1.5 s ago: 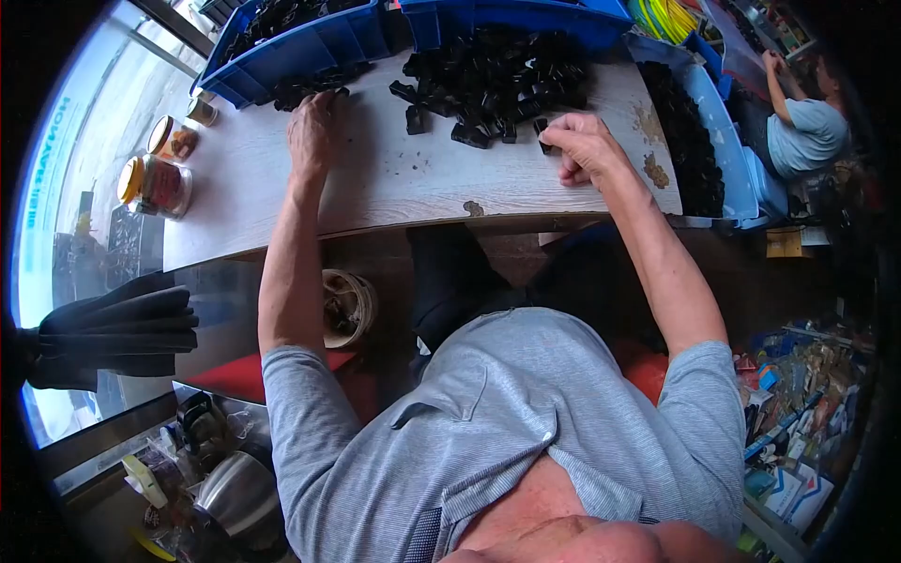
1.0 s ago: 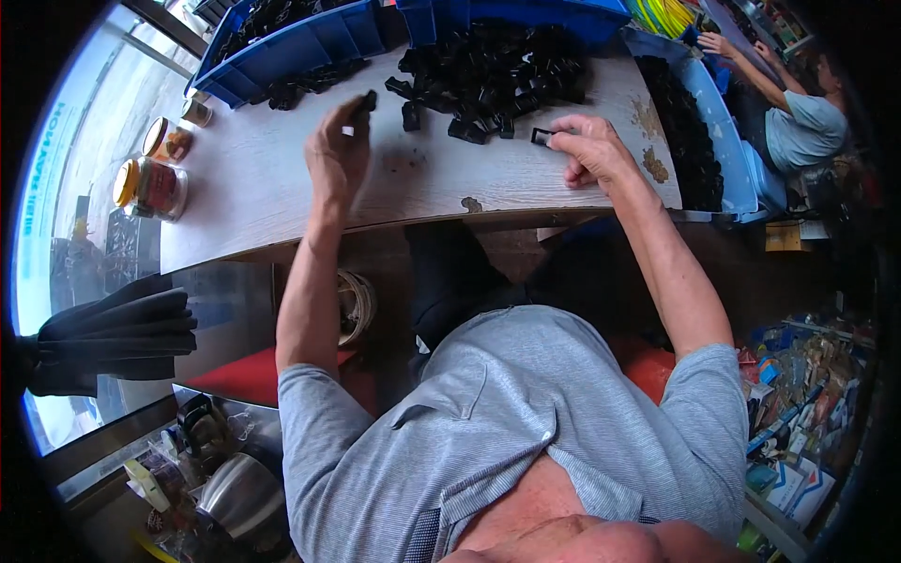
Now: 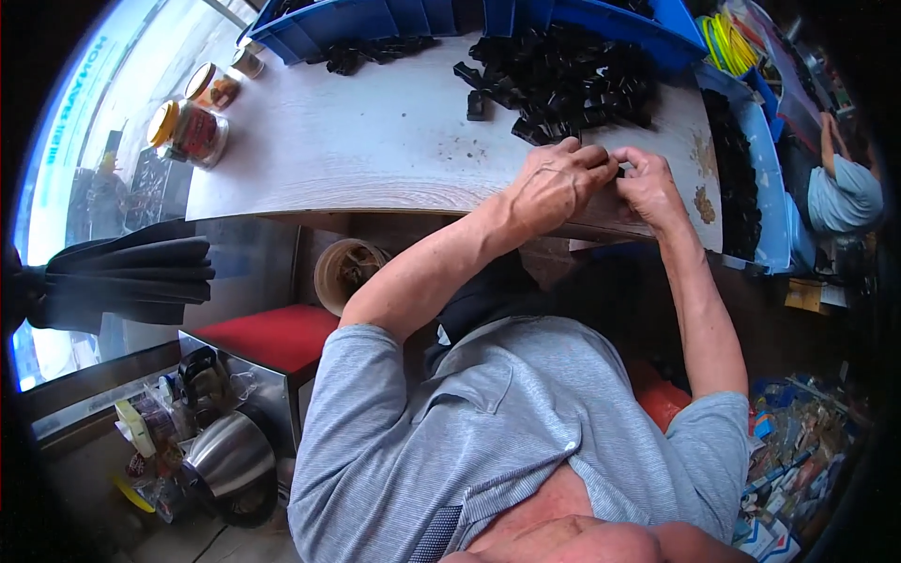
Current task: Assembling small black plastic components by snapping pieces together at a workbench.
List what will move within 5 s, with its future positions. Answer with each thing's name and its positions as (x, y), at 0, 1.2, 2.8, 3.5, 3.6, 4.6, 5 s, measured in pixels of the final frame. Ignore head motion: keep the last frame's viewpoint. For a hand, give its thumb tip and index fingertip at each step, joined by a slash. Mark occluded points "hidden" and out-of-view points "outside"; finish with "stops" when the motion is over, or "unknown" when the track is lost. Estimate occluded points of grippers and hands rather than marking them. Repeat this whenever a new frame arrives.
black plastic housing: hidden hidden (622, 149) (630, 169) (630, 170) hidden hidden
left hand: (590, 185)/(613, 165) (395, 71)/(406, 49) (576, 157)/(590, 138) (600, 176)/(624, 157) (602, 179)/(625, 161) (402, 66)/(399, 50) (407, 73)/(404, 57)
right hand: (612, 181)/(603, 161) (641, 130)/(652, 111) (621, 165)/(626, 147) (627, 183)/(616, 160) (626, 183)/(615, 162) (701, 147)/(706, 144) (606, 137)/(612, 116)

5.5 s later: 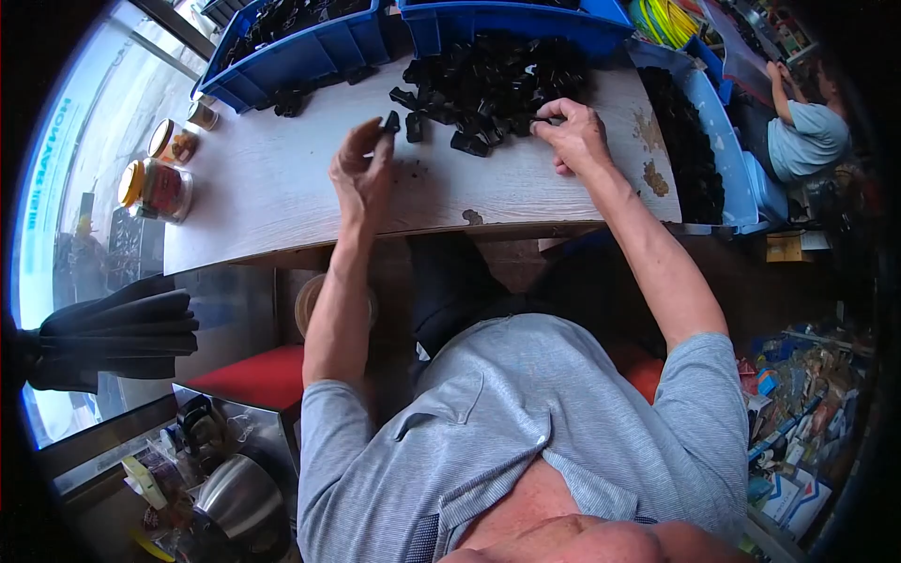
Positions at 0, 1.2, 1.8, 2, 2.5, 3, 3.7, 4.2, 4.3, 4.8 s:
black plastic housing: (543, 122) (536, 151) (546, 158) (545, 156) (550, 160) (542, 160) (646, 122) hidden hidden hidden
small black plastic insert: (391, 124) (516, 147) hidden hidden hidden hidden hidden hidden hidden hidden
left hand: (385, 137)/(379, 119) (502, 161)/(509, 138) (518, 176)/(542, 146) (517, 176)/(540, 145) (517, 180)/(545, 151) (514, 178)/(529, 146) (493, 134)/(502, 115) (367, 85)/(373, 64) (359, 84)/(363, 68) (357, 82)/(357, 76)
right hand: (533, 125)/(538, 115) (543, 165)/(539, 145) (553, 168)/(541, 149) (554, 168)/(539, 147) (550, 171)/(540, 154) (543, 172)/(545, 156) (645, 121)/(652, 119) (555, 141)/(558, 119) (549, 141)/(551, 118) (541, 138)/(547, 134)

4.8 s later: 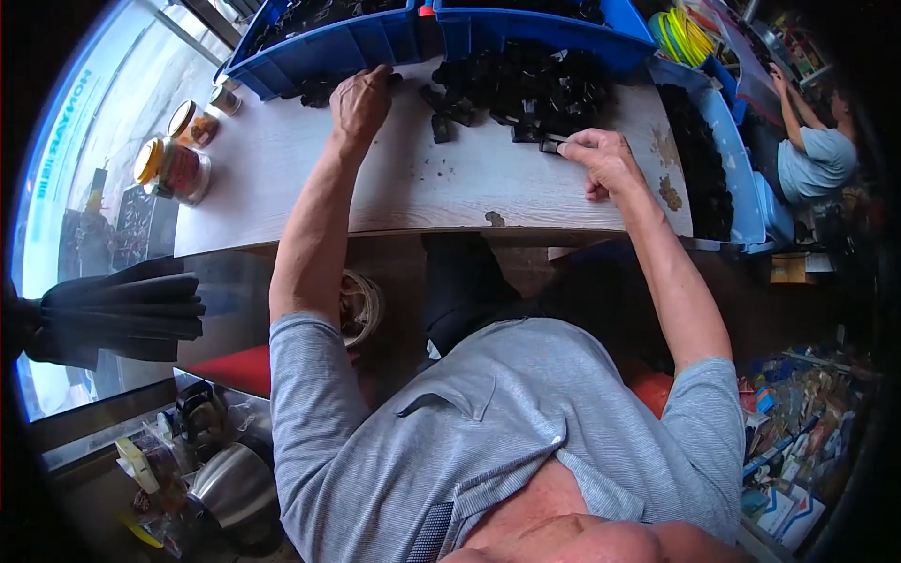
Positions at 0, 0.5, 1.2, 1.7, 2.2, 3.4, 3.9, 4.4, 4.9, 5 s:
black plastic housing: (553, 144) (552, 146) (533, 162) (540, 163) (547, 167) hidden hidden hidden hidden hidden
small black plastic insert: (394, 79) (382, 80) (484, 130) hidden hidden hidden hidden hidden hidden hidden
black plastic housing: hidden hidden hidden hidden (525, 133) (525, 133) (530, 137) (517, 140) (514, 143) (512, 146)
small black plastic insert: hidden hidden hidden hidden hidden (339, 99) (339, 99) (346, 97) (353, 95) (383, 101)
left hand: (383, 79)/(383, 74) (379, 86)/(375, 82) (465, 139)/(475, 118) (520, 170)/(540, 148) (522, 190)/(540, 160) (447, 131)/(449, 106) (513, 155)/(525, 130) (380, 96)/(368, 77) (350, 103)/(349, 92) (380, 112)/(383, 96)
right hand: (562, 147)/(567, 144) (554, 159)/(562, 142) (541, 176)/(542, 162) (550, 176)/(541, 158) (547, 178)/(543, 163) (541, 151)/(545, 124) (534, 144)/(536, 143) (520, 148)/(529, 132) (518, 157)/(523, 140) (518, 160)/(522, 144)

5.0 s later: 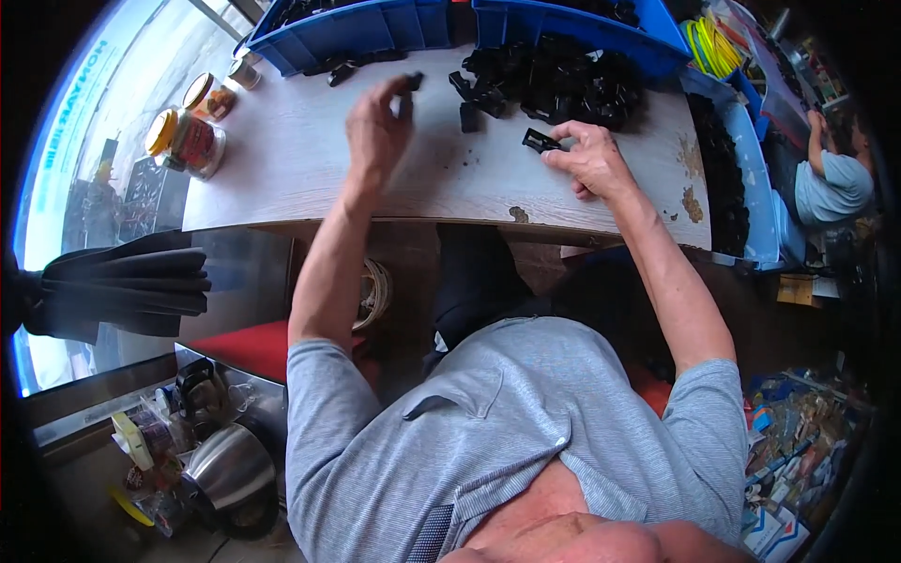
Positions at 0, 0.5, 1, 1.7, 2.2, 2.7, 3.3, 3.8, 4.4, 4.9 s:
black plastic housing: (541, 141) (546, 147) (554, 153) (551, 156) (556, 144) (680, 135) hidden hidden hidden hidden
black plastic housing: (469, 117) (469, 117) (469, 117) (469, 117) (458, 104) (477, 116) (552, 140) (526, 148) (525, 149) (518, 149)
small black plastic insert: (342, 73) (342, 73) (342, 73) (342, 73) (342, 73) (342, 73) (342, 73) (342, 73) (378, 74) (468, 137)
left hand: (407, 95)/(411, 78) (524, 151)/(543, 135) (527, 162)/(553, 143) (523, 177)/(548, 150) (468, 128)/(461, 114) (474, 118)/(471, 121) (542, 143)/(541, 143) (495, 114)/(490, 122) (374, 81)/(376, 69) (458, 136)/(465, 118)
right hand: (546, 155)/(550, 140) (554, 163)/(545, 141) (559, 167)/(546, 147) (549, 168)/(543, 151) (561, 157)/(567, 145) (674, 131)/(678, 128) (544, 147)/(543, 136) (529, 160)/(533, 145) (524, 160)/(532, 147) (521, 163)/(526, 146)

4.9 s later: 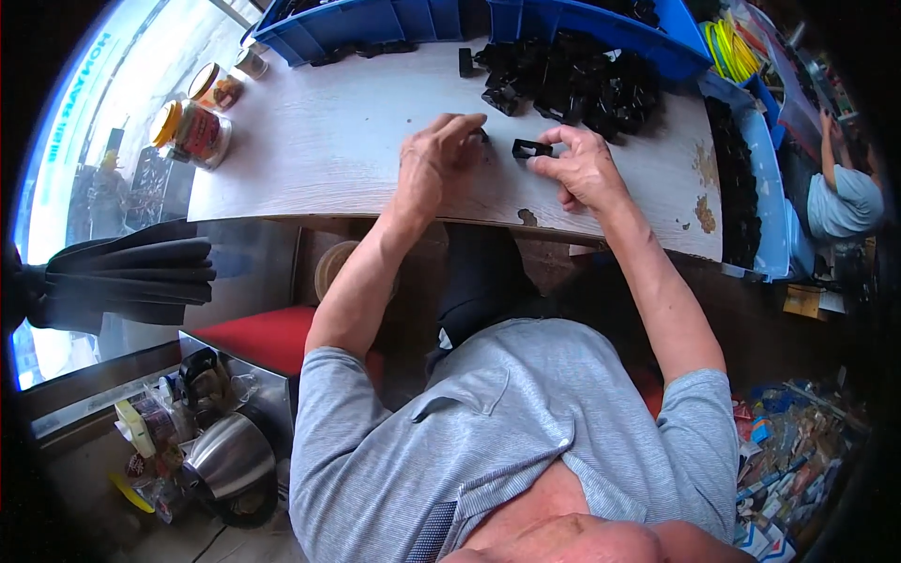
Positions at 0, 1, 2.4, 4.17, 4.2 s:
left hand: (469, 133)/(478, 115) (515, 161)/(550, 142) (344, 71)/(348, 61) (454, 90)/(460, 83) (455, 93)/(461, 86)

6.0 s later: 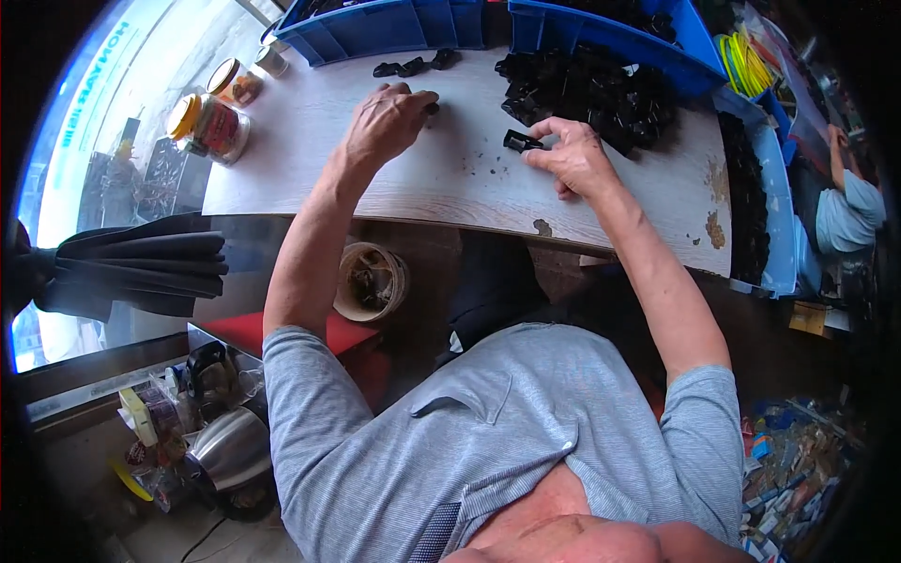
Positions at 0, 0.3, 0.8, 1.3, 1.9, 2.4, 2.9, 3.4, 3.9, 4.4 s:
black plastic housing: (522, 142) (521, 144) (532, 148) (544, 154) (533, 156) (716, 166) hidden hidden hidden hidden
small black plastic insert: (431, 108) (456, 114) hidden hidden hidden hidden hidden hidden hidden hidden
small black plastic insert: (386, 69) (386, 69) (386, 69) (386, 69) (386, 69) (383, 64) (454, 119) (475, 108) (488, 126) (546, 134)
black plastic housing: hidden hidden hidden hidden hidden hidden hidden (580, 132) (557, 141) (551, 153)
left hand: (420, 108)/(430, 95) (454, 122)/(461, 101) (511, 151)/(529, 137) (512, 166)/(543, 144) (418, 95)/(439, 65) (386, 70)/(388, 61) (440, 115)/(449, 101) (471, 121)/(472, 99) (472, 149)/(485, 117) (536, 149)/(535, 125)
right hand: (528, 157)/(531, 138) (529, 160)/(533, 141) (540, 164)/(533, 140) (540, 167)/(532, 147) (536, 171)/(541, 155) (716, 170)/(717, 171) (600, 156)/(604, 143) (568, 140)/(571, 122) (562, 152)/(568, 144) (547, 167)/(551, 171)

